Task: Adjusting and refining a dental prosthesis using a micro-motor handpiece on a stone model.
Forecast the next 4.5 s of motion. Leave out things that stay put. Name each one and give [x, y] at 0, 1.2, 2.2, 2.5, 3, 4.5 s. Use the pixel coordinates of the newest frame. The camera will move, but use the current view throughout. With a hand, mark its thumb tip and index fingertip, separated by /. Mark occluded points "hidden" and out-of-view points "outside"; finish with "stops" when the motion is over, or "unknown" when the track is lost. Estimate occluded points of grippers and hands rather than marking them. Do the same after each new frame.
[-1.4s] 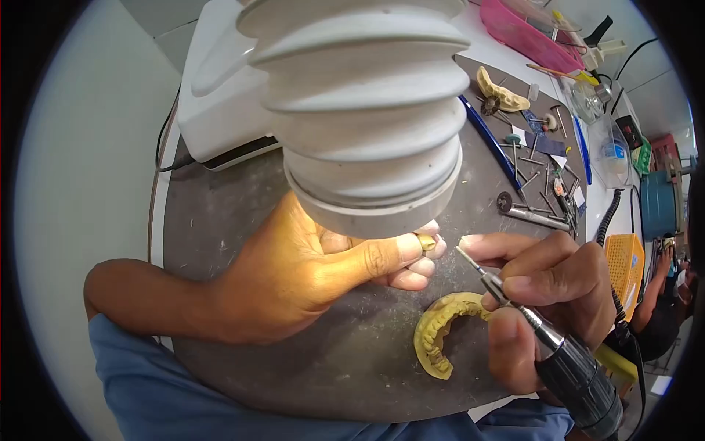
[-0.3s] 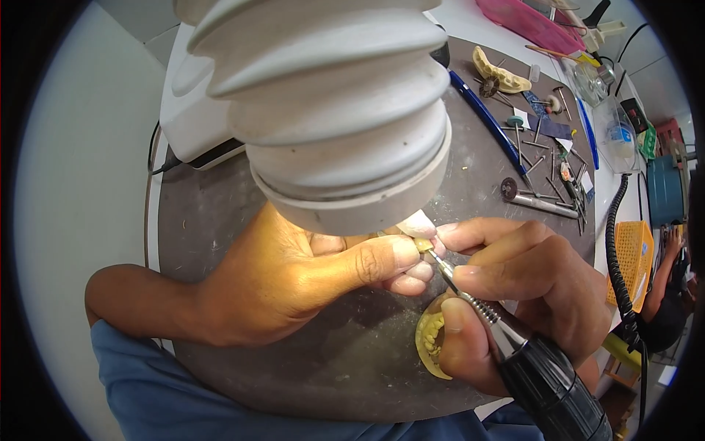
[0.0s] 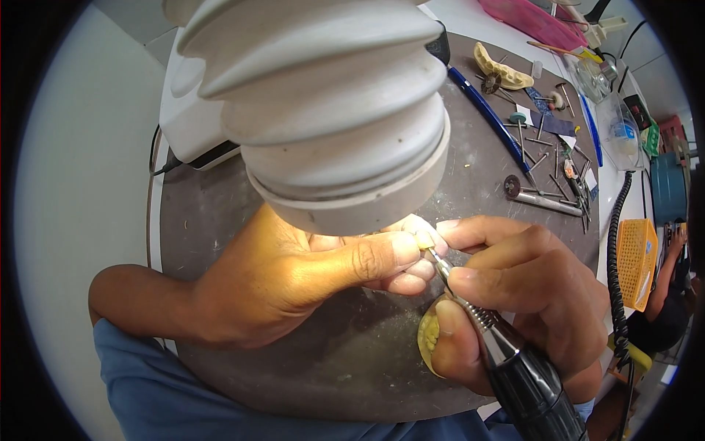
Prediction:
black and silver micro-motor handpiece: [518, 373] [496, 387] [519, 397] [512, 385] [497, 379] [497, 379]
small dental crown: [424, 240] [440, 240] [434, 239] [440, 239] [437, 241] [437, 235]
left hand: [407, 244]/[396, 167] [413, 237]/[392, 158] [412, 237]/[388, 163] [411, 232]/[387, 159] [411, 238]/[385, 161] [409, 232]/[379, 160]
right hand: [433, 322]/[462, 286] [411, 324]/[458, 285] [441, 337]/[484, 302] [440, 328]/[471, 296] [428, 304]/[458, 277] [441, 309]/[466, 287]

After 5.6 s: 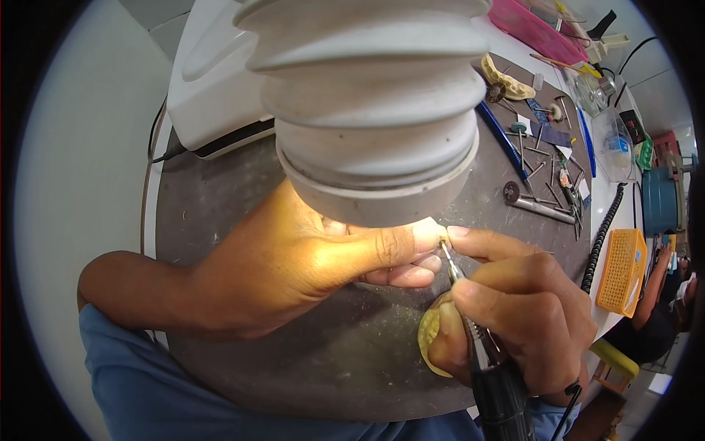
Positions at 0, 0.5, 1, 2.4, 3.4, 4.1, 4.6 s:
black and silver micro-motor handpiece: [497, 379] [561, 379] [565, 365] [551, 364] [576, 363] [551, 354] [553, 363]
small dental crown: [443, 236] [440, 251] [438, 247] [443, 267] [446, 259] [434, 265] [439, 270]
left hand: [423, 237]/[392, 162] [425, 252]/[439, 224] [421, 241]/[438, 223] [425, 270]/[434, 256] [426, 251]/[444, 244] [421, 261]/[431, 255] [426, 267]/[436, 264]
right hand: [433, 306]/[469, 286] [499, 333]/[540, 294] [503, 322]/[537, 282] [460, 341]/[496, 299] [510, 335]/[533, 284] [458, 322]/[489, 287] [462, 330]/[489, 299]

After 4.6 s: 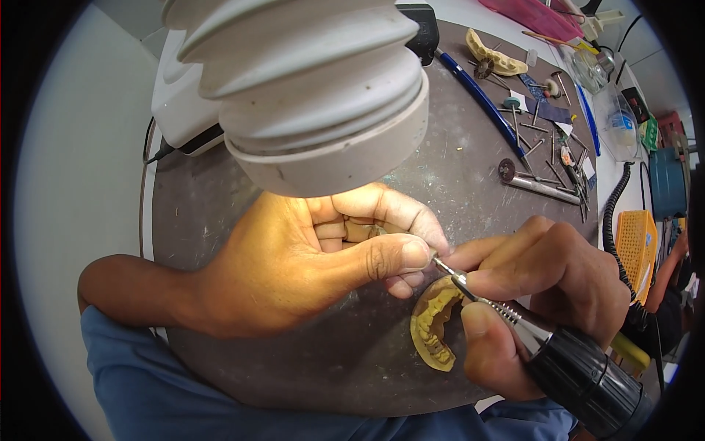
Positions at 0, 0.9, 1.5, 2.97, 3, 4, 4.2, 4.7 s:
black and silver micro-motor handpiece: [560, 358] [577, 362] [568, 357] [548, 353] [548, 354] [636, 221] [599, 221] [578, 184]
small dental crown: [433, 255] [433, 247] [435, 247] [433, 251] [434, 252] [443, 239] [427, 232] [433, 223]
left hand: [418, 251]/[431, 248] [423, 238]/[436, 243] [422, 238]/[434, 239] [425, 245]/[432, 252] [425, 246]/[431, 252] [424, 234]/[444, 230] [406, 230]/[428, 212] [415, 224]/[432, 217]
right hand: [458, 320]/[487, 285] [460, 334]/[494, 291] [459, 337]/[497, 288] [446, 321]/[478, 285] [444, 321]/[477, 286] [608, 253]/[618, 225] [580, 272]/[600, 230] [575, 218]/[596, 173]

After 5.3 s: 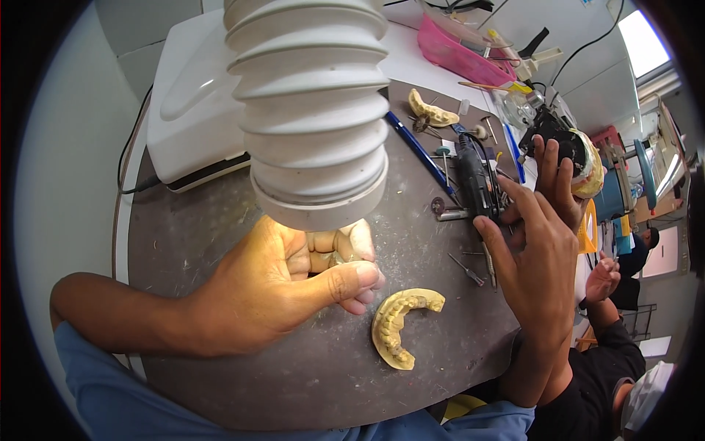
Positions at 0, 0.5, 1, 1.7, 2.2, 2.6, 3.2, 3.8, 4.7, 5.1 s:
left hand: [373, 274]/[366, 255] [355, 282]/[347, 265] [353, 279]/[351, 269] [382, 294]/[388, 264] [374, 292]/[378, 254] [378, 304]/[380, 301] [385, 296]/[387, 288] [402, 301]/[403, 280] [413, 303]/[405, 285] [406, 290]/[398, 270]
right hand: [488, 223]/[505, 186] [448, 194]/[449, 178] [543, 166]/[521, 149] [399, 317]/[411, 288] [389, 308]/[386, 287] [406, 312]/[392, 296] [406, 300]/[406, 298] [407, 295]/[429, 292] [432, 263]/[448, 261] [416, 273]/[430, 274]

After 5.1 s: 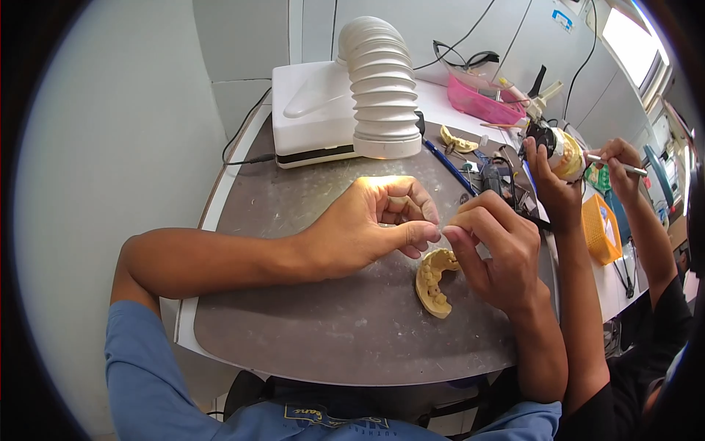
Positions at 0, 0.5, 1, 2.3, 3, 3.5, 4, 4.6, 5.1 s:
left hand: [439, 234]/[433, 227] [436, 223]/[431, 216] [452, 211]/[452, 190] [448, 234]/[451, 233] [447, 234]/[449, 223] [446, 233]/[444, 212] [450, 218]/[449, 215] stops
right hand: [446, 230]/[456, 228] [443, 233]/[439, 220] [463, 223]/[453, 202] [459, 244]/[457, 226] [458, 238]/[459, 220] [456, 240]/[459, 223] [447, 232]/[459, 212] [446, 238]/[455, 221] [446, 238]/[456, 221]

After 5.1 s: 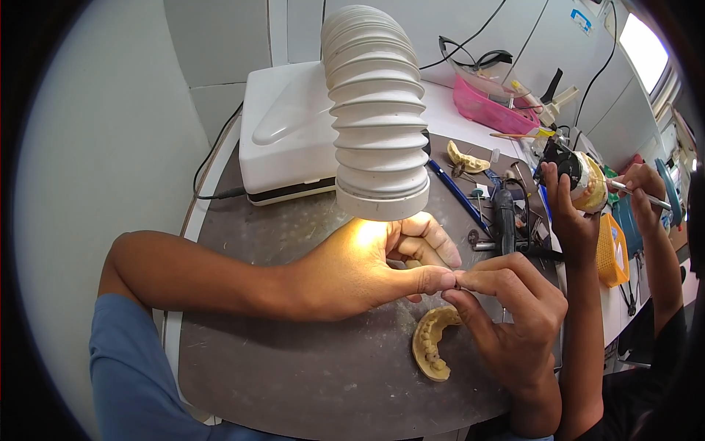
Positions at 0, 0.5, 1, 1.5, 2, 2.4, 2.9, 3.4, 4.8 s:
small dental crown: [457, 283] hidden hidden hidden hidden hidden hidden hidden [502, 261]
yellow horseshoe-shaped stone dental model: [426, 337] [426, 337] [426, 337] [431, 362] [442, 353] [440, 334] [434, 324] [431, 317] [459, 247]
left hand: [454, 280]/[454, 267] [452, 274]/[445, 269] [455, 340]/[434, 323] [413, 361]/[462, 351] [416, 356]/[438, 338] [425, 351]/[440, 323] [423, 349]/[442, 309] [419, 342]/[451, 270] [466, 282]/[467, 219]
right hand: [450, 292]/[463, 277] [472, 282]/[472, 269] [564, 321]/[568, 310] [556, 330]/[559, 324] [557, 329]/[560, 322] [536, 337]/[535, 333] [531, 339]/[531, 332] [541, 327]/[541, 318] [503, 265]/[505, 248]

